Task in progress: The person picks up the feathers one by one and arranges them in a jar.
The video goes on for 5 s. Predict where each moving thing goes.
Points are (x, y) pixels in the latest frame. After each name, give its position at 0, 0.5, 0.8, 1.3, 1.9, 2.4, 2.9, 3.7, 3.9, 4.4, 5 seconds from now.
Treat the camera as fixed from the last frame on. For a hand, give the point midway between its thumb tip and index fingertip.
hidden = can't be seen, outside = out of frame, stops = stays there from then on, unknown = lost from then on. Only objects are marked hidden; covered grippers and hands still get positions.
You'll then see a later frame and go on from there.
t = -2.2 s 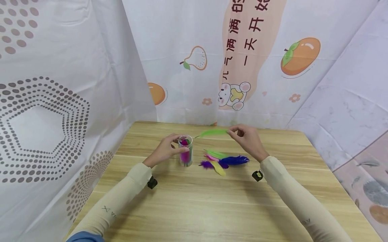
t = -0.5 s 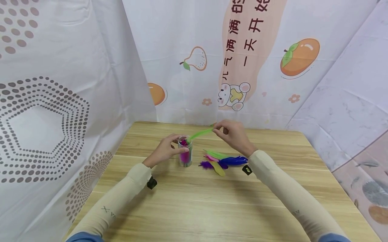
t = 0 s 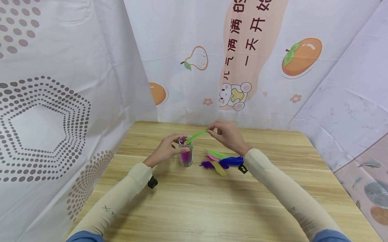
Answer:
light green feather: (195, 136) (188, 141) (187, 144) hidden hidden hidden hidden hidden hidden hidden hidden
right hand: (205, 132) (193, 137) (187, 139) (178, 142) (185, 139) (208, 143) (225, 151) (237, 158) (238, 158) (240, 161) (243, 163)

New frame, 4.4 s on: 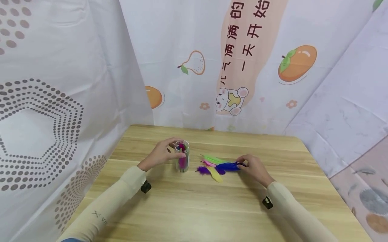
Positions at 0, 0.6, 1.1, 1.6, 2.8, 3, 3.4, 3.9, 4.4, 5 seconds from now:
dark blue feather: (229, 167) (230, 167) (231, 167) (234, 167) (234, 156) (233, 156) (232, 154) (231, 152) (231, 151) (230, 148)
right hand: (237, 166) (240, 169) (242, 169) (244, 167) (245, 157) (244, 156) (244, 155) (243, 152) (241, 150) (240, 147)

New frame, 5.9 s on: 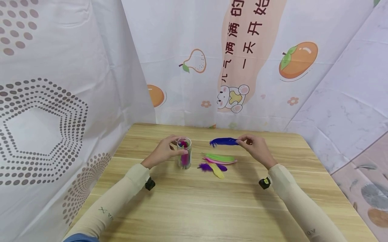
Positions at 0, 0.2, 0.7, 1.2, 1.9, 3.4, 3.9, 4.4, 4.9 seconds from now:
dark blue feather: (224, 141) (223, 141) (220, 138) (216, 136) (211, 135) (196, 137) (193, 138) (191, 139) (187, 142)
right hand: (237, 142) (235, 142) (232, 139) (229, 137) (224, 136) (209, 135) (204, 136) (203, 136) (193, 138)

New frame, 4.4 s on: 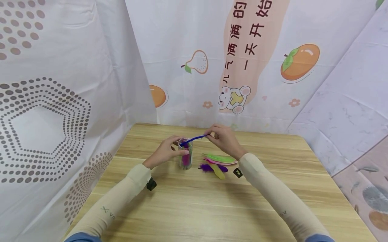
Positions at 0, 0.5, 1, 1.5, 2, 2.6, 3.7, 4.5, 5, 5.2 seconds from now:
dark blue feather: (193, 139) (189, 142) (185, 145) (185, 147) (185, 145) (185, 145) (185, 145) hidden hidden hidden
right hand: (204, 136) (194, 138) (183, 143) (181, 144) (195, 144) (213, 150) (228, 158) (232, 165) (234, 159) (235, 158)

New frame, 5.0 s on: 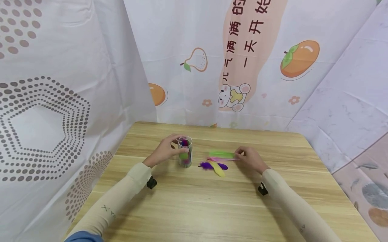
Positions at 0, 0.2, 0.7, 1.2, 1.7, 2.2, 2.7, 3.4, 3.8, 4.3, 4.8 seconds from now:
light green feather: (222, 155) (223, 154) (224, 154) (223, 156) (223, 157) (224, 157) (224, 149) (226, 149) (225, 146) (223, 143) (221, 140)
right hand: (234, 157) (235, 156) (237, 153) (233, 159) (233, 162) (236, 156) (237, 153) (238, 148) (237, 145) (236, 141) (234, 138)

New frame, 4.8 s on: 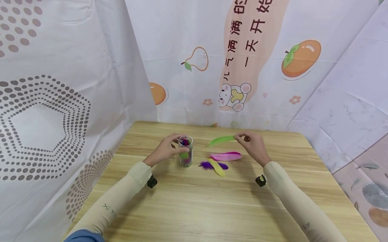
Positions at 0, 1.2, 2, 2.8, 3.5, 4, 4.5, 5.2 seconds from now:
light green feather: (221, 140) (216, 133) (210, 130) (202, 128) (194, 132) (188, 138) (184, 147) (184, 149)
right hand: (235, 138) (230, 131) (224, 127) (216, 125) (202, 129) (189, 135) (181, 139) (187, 136)

